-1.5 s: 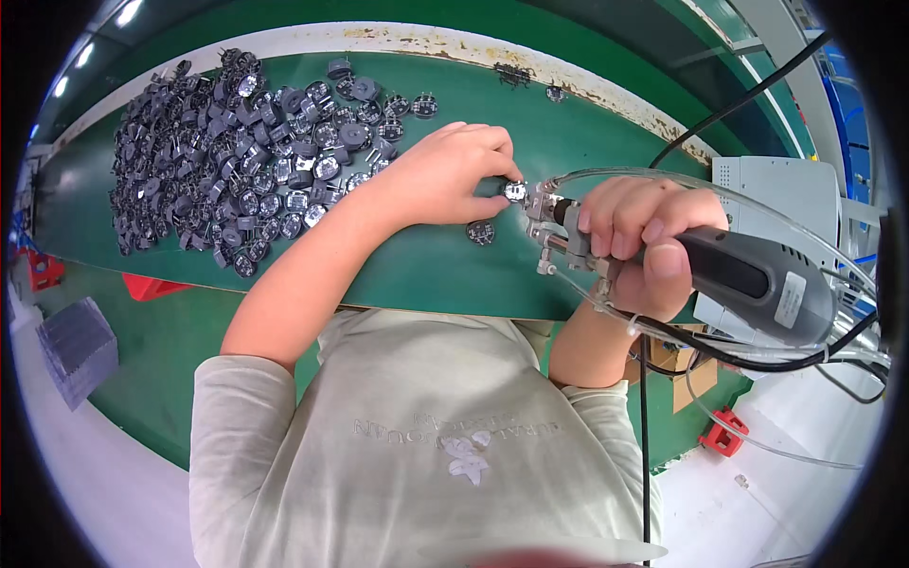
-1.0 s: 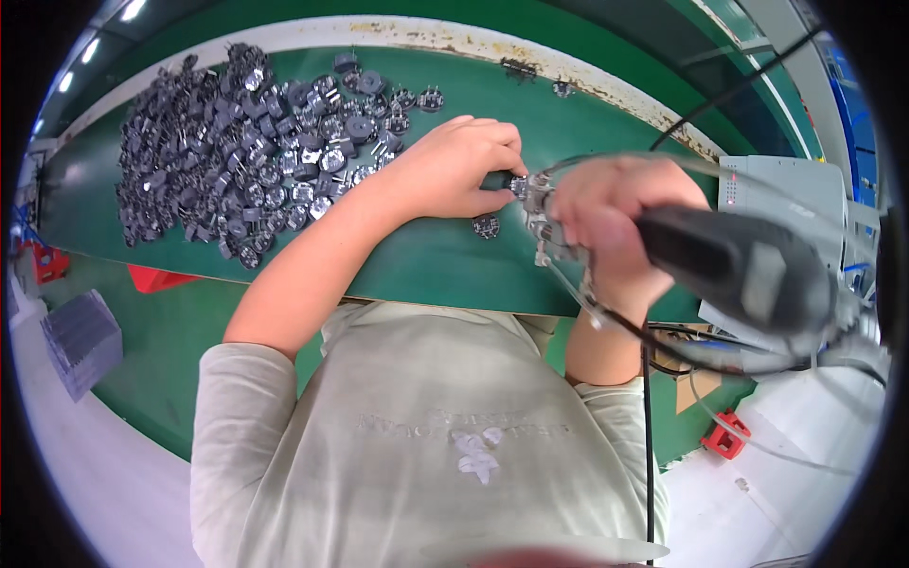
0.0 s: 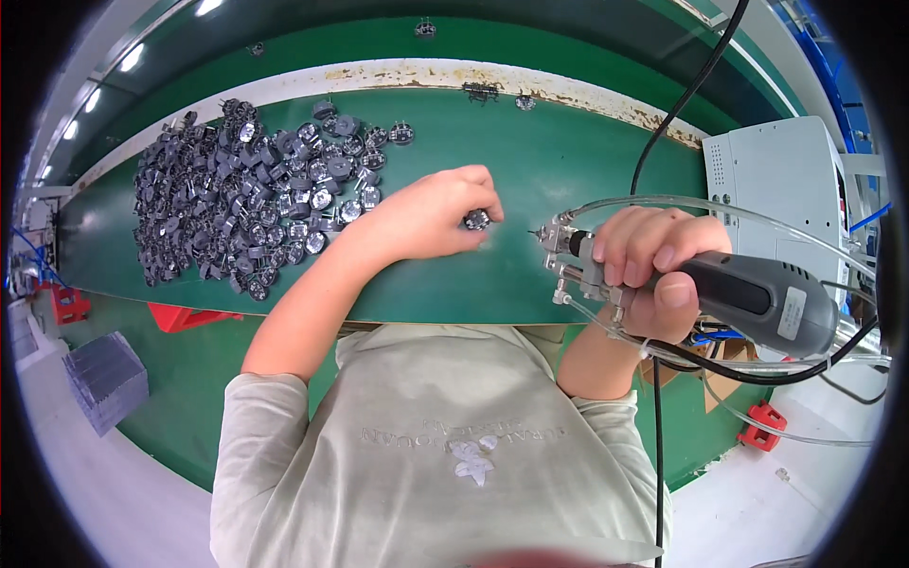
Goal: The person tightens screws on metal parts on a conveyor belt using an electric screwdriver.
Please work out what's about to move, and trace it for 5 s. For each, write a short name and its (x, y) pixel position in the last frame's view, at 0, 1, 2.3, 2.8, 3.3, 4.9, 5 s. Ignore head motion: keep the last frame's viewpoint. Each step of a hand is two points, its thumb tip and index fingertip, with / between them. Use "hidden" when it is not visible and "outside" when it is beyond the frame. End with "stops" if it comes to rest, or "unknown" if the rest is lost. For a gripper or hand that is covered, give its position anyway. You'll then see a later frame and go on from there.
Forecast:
grey electric screwdriver: (713, 287) (683, 259) (671, 269) (664, 268) (662, 258) (715, 233) (717, 231)
round grey and metal part: (476, 220) (501, 217) (500, 219) (500, 218) (499, 218) (389, 31) (389, 31)
left hand: (480, 248)/(495, 216) (494, 232)/(500, 210) (488, 231)/(504, 207) (491, 230)/(505, 209) (493, 230)/(507, 206) (413, 101)/(415, 73) (409, 121)/(411, 93)
right hand: (664, 290)/(665, 251) (617, 256)/(631, 228) (611, 274)/(620, 245) (598, 280)/(615, 243) (601, 275)/(619, 238) (665, 239)/(660, 201) (672, 239)/(665, 201)

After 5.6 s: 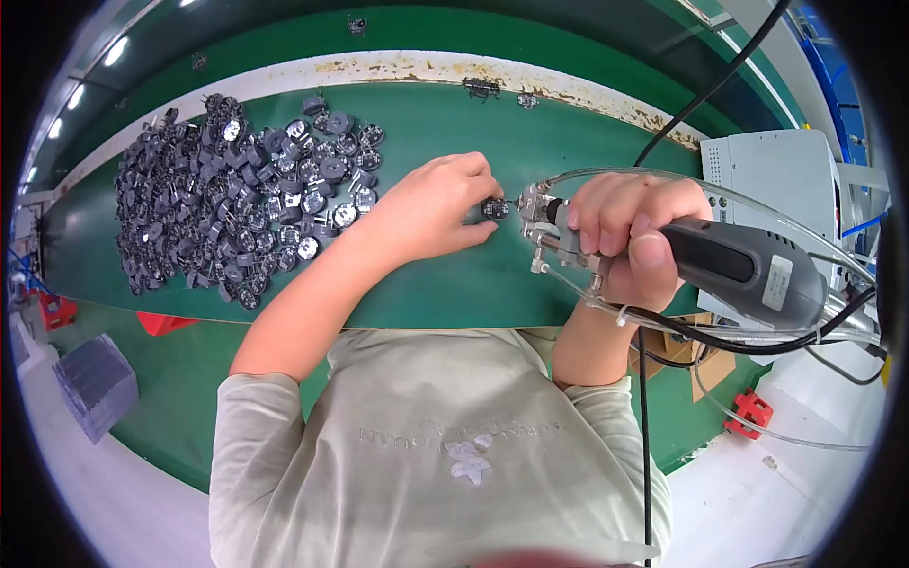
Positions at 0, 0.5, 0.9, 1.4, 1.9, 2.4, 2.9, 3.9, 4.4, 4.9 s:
grey electric screwdriver: (693, 253) (689, 254) (681, 249) (733, 318) (685, 285) (672, 283) (670, 274) (717, 239) (719, 247) (701, 235)
round grey and metal part: (494, 209) (494, 209) (493, 209) (490, 215) (492, 211) (483, 210) (479, 205) (222, 66) stops
round grey and metal part: (371, 135) (371, 135) (371, 135) (371, 135) (371, 135) (371, 135) (371, 135) (369, 131) (503, 195) (506, 193)
right hand: (619, 239)/(646, 225) (623, 246)/(642, 226) (591, 232)/(621, 222) (685, 315)/(679, 276) (652, 288)/(639, 255) (616, 298)/(630, 252) (564, 262)/(594, 238) (627, 225)/(651, 193) (629, 228)/(665, 218) (629, 223)/(648, 205)

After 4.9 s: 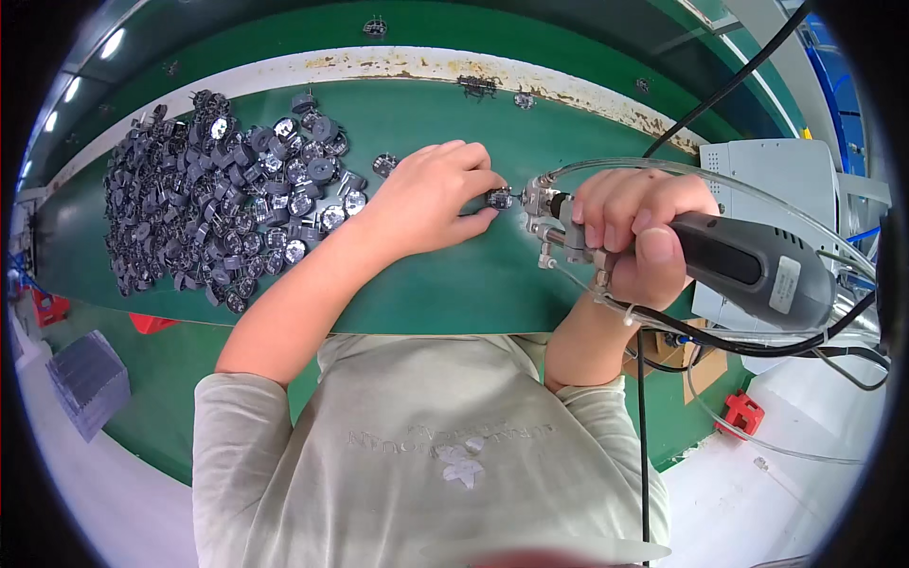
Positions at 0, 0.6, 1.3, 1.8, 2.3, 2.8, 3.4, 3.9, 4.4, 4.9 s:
grey electric screwdriver: (703, 253) (697, 252) (659, 163) (703, 265) (691, 269) (685, 270) (683, 273) (648, 220) (702, 294) (736, 283)
round grey and metal part: (498, 197) (495, 197) (496, 200) (492, 198) (489, 198) (480, 200) (477, 199) (478, 212) (395, 17) (383, 9)
round grey and metal part: (642, 85) (642, 85) (642, 85) (642, 85) (642, 85) (642, 85) (642, 85) (642, 85) (642, 85) (504, 202)
left hand: (486, 212)/(493, 187) (485, 212)/(494, 187) (487, 207)/(493, 184) (483, 211)/(495, 185) (484, 210)/(495, 186) (485, 210)/(495, 187) (487, 214)/(494, 190) (486, 212)/(494, 193) (407, 27)/outside (490, 198)/(498, 172)
right hand: (628, 238)/(648, 218) (650, 240)/(643, 214) (556, 153)/(577, 167) (658, 269)/(651, 232) (625, 275)/(634, 234) (615, 282)/(627, 237) (602, 287)/(625, 243) (523, 210)/(559, 208) (609, 287)/(648, 259) (701, 294)/(696, 252)

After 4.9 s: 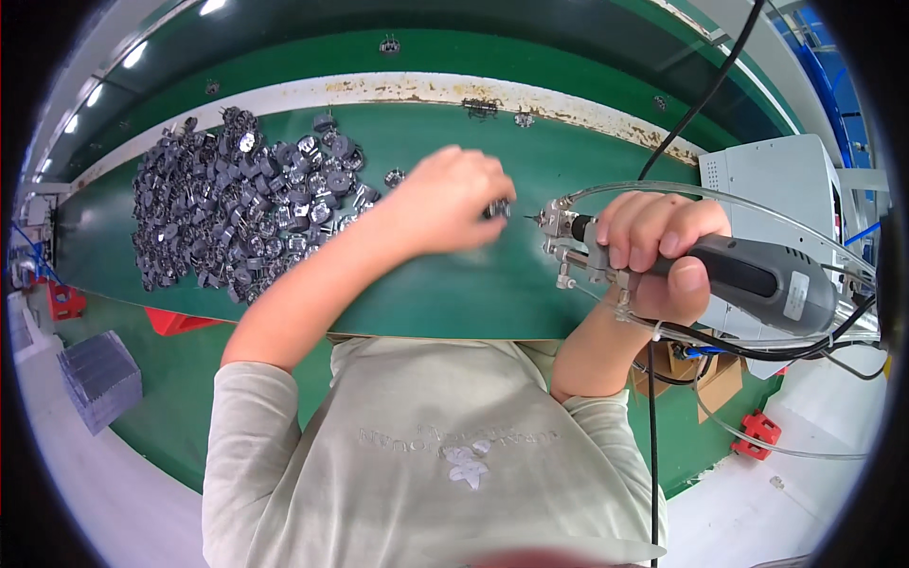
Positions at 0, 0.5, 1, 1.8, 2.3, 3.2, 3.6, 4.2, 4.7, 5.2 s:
grey electric screwdriver: (713, 267) (674, 262) (661, 255) (672, 265) (652, 263) (705, 245) (696, 236) (676, 236) (669, 243) (667, 233)
round grey and metal part: (496, 207) (474, 211) (477, 209) (468, 216) (473, 213) (452, 36) (263, 15) stops
round grey and metal part: (659, 102) (659, 102) (659, 102) (659, 102) (659, 102) (659, 102) (550, 58) (489, 203) (489, 207) (488, 211)
left hand: (495, 213)/(501, 190) (491, 235)/(497, 210) (492, 231)/(498, 208) (489, 234)/(501, 211) (488, 234)/(500, 211) (456, 58)/(461, 32) (535, 76)/(540, 59) (491, 222)/(489, 199) (492, 228)/(492, 205) (491, 229)/(494, 205)
right hand: (676, 277)/(673, 243) (636, 269)/(630, 237) (564, 250)/(592, 231) (631, 275)/(624, 239) (601, 276)/(601, 241) (644, 253)/(648, 212) (628, 234)/(645, 207) (610, 229)/(631, 214) (611, 243)/(616, 218) (611, 227)/(612, 214)

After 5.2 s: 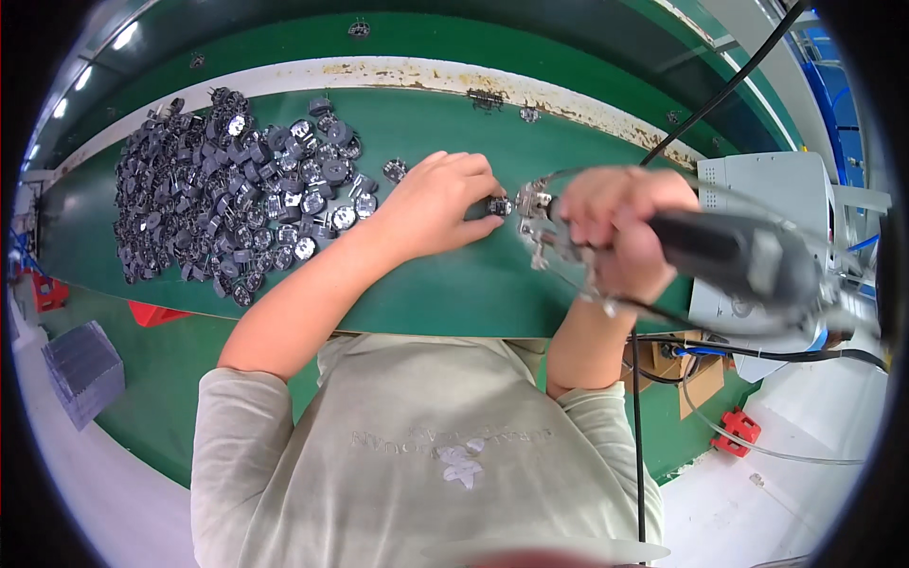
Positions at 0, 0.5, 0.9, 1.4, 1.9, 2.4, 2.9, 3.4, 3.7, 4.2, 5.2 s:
grey electric screwdriver: (687, 244) (690, 265) (673, 265) (689, 259) (730, 276) (730, 359) (712, 353) (725, 265) (695, 257) (694, 261) (702, 287)
round grey and metal part: (498, 206) (496, 201) (492, 202) (506, 218) (455, 15) (383, 16) stops
round grey and metal part: (673, 116) (673, 116) (673, 116) (673, 116) (673, 116) (632, 139) (581, 168) (524, 202) (493, 203) (501, 196) (480, 217)
left hand: (489, 221)/(494, 196) (486, 220)/(498, 195) (485, 221)/(497, 198) (484, 217)/(494, 197) (454, 39)/(456, 9) (631, 107)/(641, 83) (657, 111)/(651, 96) (487, 223)/(492, 191) (487, 225)/(493, 201) stops
right hand: (635, 235)/(630, 218) (651, 273)/(638, 239) (620, 275)/(615, 243) (620, 276)/(617, 233) (662, 286)/(694, 236) (695, 381)/(698, 323) (673, 373)/(680, 317) (682, 259)/(689, 238) (651, 252)/(657, 231) (652, 258)/(652, 231) (665, 305)/(658, 253)

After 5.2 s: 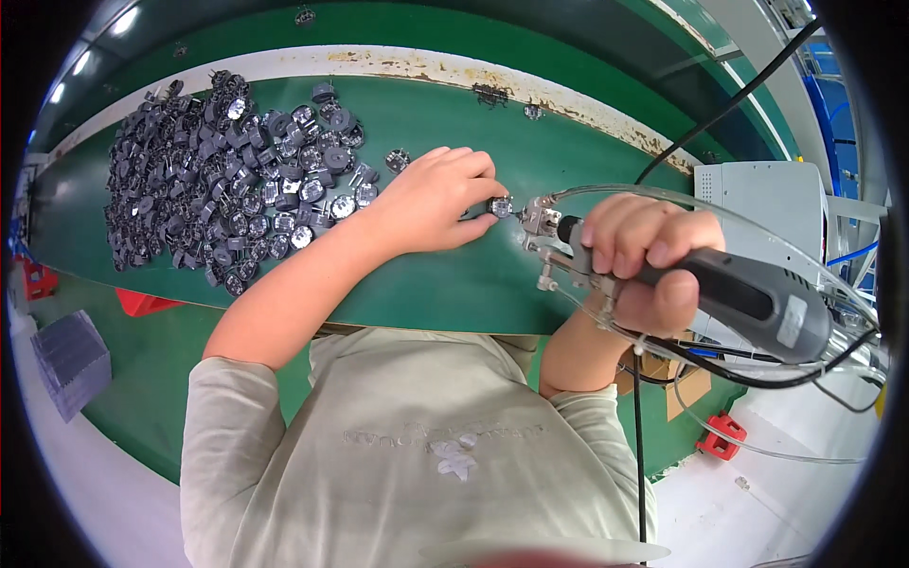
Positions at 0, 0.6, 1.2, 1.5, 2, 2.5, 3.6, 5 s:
grey electric screwdriver: (707, 284) (682, 272) (685, 273) (682, 275) (675, 268) (657, 231) (711, 275) (697, 261)
round grey and metal part: (500, 206) (499, 198) (496, 197) (494, 196) (489, 196) (494, 210) (445, 16) (445, 16)
round grey and metal part: (720, 129) (720, 129) (720, 129) (720, 129) (720, 129) (720, 129) (720, 129) (495, 212)
right hand: (674, 300)/(665, 252) (635, 290)/(638, 243) (624, 297)/(636, 247) (648, 298)/(636, 250) (636, 291)/(624, 243) (596, 220)/(597, 211) (655, 274)/(661, 241) (641, 245)/(656, 235)

